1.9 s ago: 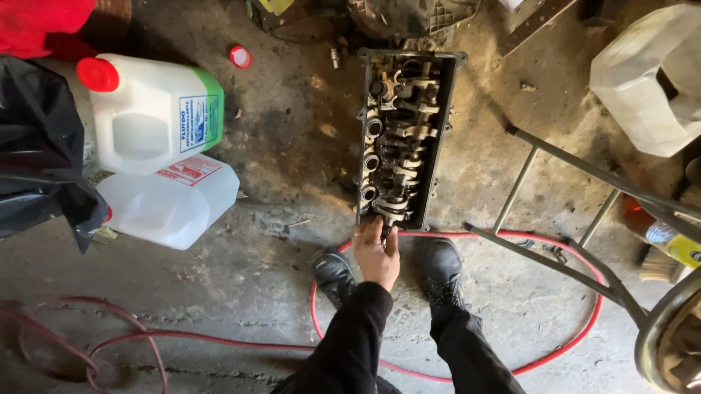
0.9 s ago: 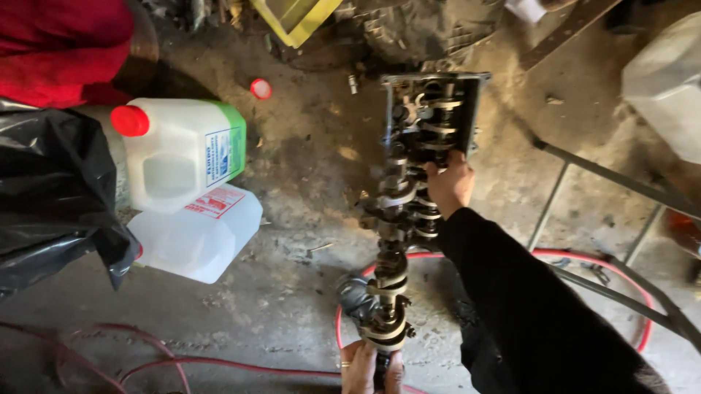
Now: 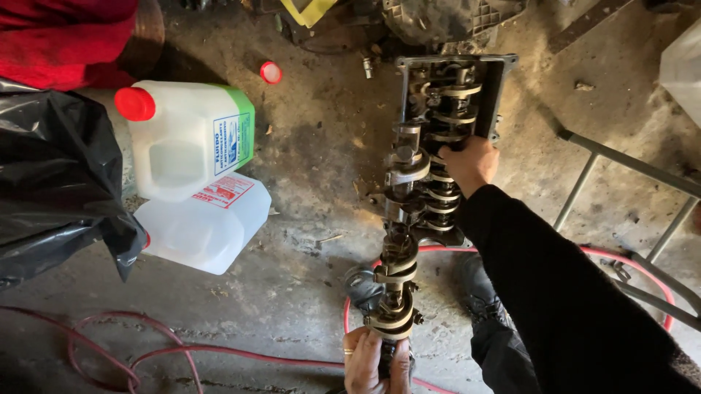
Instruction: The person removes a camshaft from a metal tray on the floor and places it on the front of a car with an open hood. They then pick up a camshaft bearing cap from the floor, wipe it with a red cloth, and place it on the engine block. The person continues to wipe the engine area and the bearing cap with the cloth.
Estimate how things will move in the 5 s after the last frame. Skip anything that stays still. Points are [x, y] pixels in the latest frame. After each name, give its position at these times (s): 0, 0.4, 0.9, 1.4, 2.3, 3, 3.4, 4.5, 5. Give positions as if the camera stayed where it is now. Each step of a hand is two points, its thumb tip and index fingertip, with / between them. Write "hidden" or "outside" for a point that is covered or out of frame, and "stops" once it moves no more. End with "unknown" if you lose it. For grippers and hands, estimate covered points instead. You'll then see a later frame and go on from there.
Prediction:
short rocker arm shaft: [401, 239] [405, 238] [404, 248] outside hidden hidden hidden hidden hidden
long rocker arm shaft: [448, 155] [449, 155] [460, 175] outside hidden hidden hidden hidden hidden
left hand: [404, 339]/[385, 323] [405, 338]/[391, 320] [404, 358]/[389, 338] outside unknown
right hand: [444, 150]/[461, 148] [440, 156]/[462, 153] [442, 172]/[457, 160] [516, 316]/[517, 286] unknown

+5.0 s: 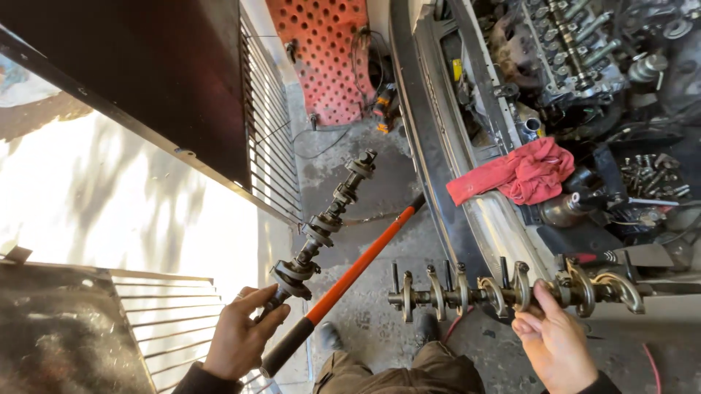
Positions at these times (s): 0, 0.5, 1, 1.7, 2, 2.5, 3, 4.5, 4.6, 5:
short rocker arm shaft: [321, 230] [327, 223] [313, 184] [359, 86] [399, 77] [413, 27] outside [447, 20] stops
long rocker arm shaft: [517, 293] [491, 318] [443, 309] [388, 289] [396, 292] [419, 235] [440, 159] [456, 105] [457, 105] [474, 97]
left hand: [289, 309]/[283, 288] [268, 283]/[273, 261] [241, 230]/[253, 211] [293, 113]/[305, 99] [344, 92]/[356, 85] [362, 38]/[370, 33] outside [403, 0]/[415, 1] stops
right hand: [542, 285]/[537, 293] [515, 321]/[503, 323] [465, 313]/[453, 324] [411, 304]/[395, 304] [417, 299]/[390, 302] [453, 256]/[435, 252] [449, 176]/[440, 174] [473, 119]/[465, 121] [473, 118]/[465, 121] [487, 112]/[480, 110]

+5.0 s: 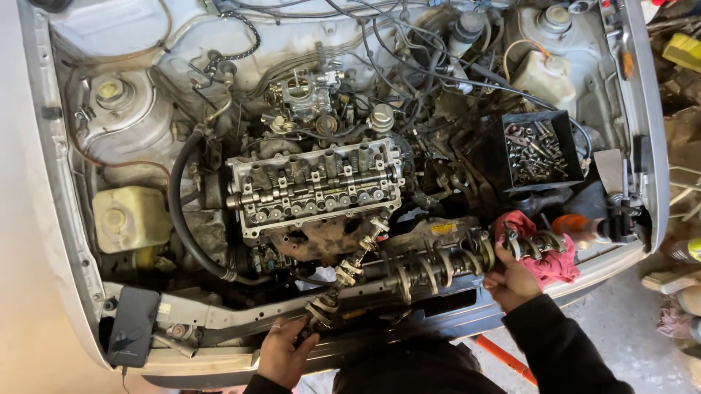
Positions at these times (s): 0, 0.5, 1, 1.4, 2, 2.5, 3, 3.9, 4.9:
short rocker arm shaft: [348, 273] [347, 272] [356, 274] [356, 273] [349, 278] [337, 289] [323, 260] [326, 240] [320, 228]
left hand: [314, 338]/[308, 317] [316, 339]/[309, 319] [320, 337]/[313, 314] [321, 337]/[314, 315] [312, 342]/[307, 320] [293, 350]/[292, 330] [300, 327]/[296, 310] [332, 286]/[331, 296] [319, 293]/[303, 278]
right hand: [497, 246]/[495, 253] [486, 251]/[487, 259] [485, 257]/[488, 267] [484, 250]/[482, 262] [484, 247]/[480, 254] [495, 251]/[492, 264] [504, 279]/[505, 287] [509, 291]/[507, 303] [507, 318]/[501, 327]

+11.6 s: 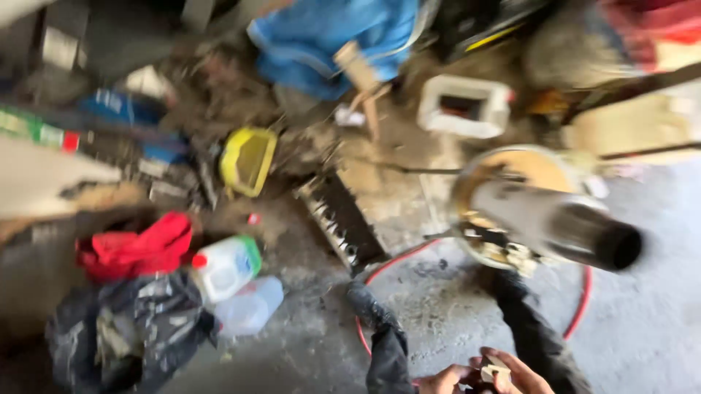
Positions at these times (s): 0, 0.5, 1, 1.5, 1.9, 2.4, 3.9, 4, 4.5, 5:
bunch of metal bearing caps: [487, 375] [550, 369] [542, 365] [519, 322] [524, 305] [549, 328] [630, 385] outside outside outside
metal camshaft bearing cap: [506, 175] [506, 175] [506, 175] [506, 175] [506, 175] [506, 175] [506, 175] [506, 175] [486, 168] hidden
metal camshaft bearing cap: [482, 238] [488, 227] [493, 219] [486, 225] [576, 284] hidden hidden hidden hidden hidden
left hand: [470, 366]/[468, 348] [494, 278]/[486, 259] [479, 234]/[482, 202] [471, 234]/[475, 209] [543, 293]/[543, 270] [531, 278]/[519, 254] [441, 190]/[446, 174] [451, 195]/[463, 182] [451, 175]/[457, 160] outside

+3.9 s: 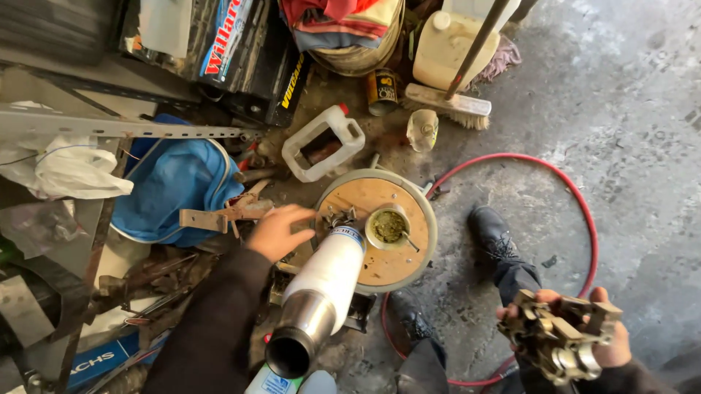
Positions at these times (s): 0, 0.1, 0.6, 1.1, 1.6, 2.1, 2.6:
bunch of metal bearing caps: [556, 335] [569, 346] [577, 377] outside hidden hidden hidden
metal camshaft bearing cap: [340, 217] [340, 217] [310, 210] hidden hidden hidden hidden
left hand: [310, 234]/[310, 213] [326, 229]/[331, 206] [301, 224]/[301, 202] unknown
right hand: [603, 290]/[537, 300] [603, 297]/[539, 305] [617, 334]/[561, 343] outside unknown

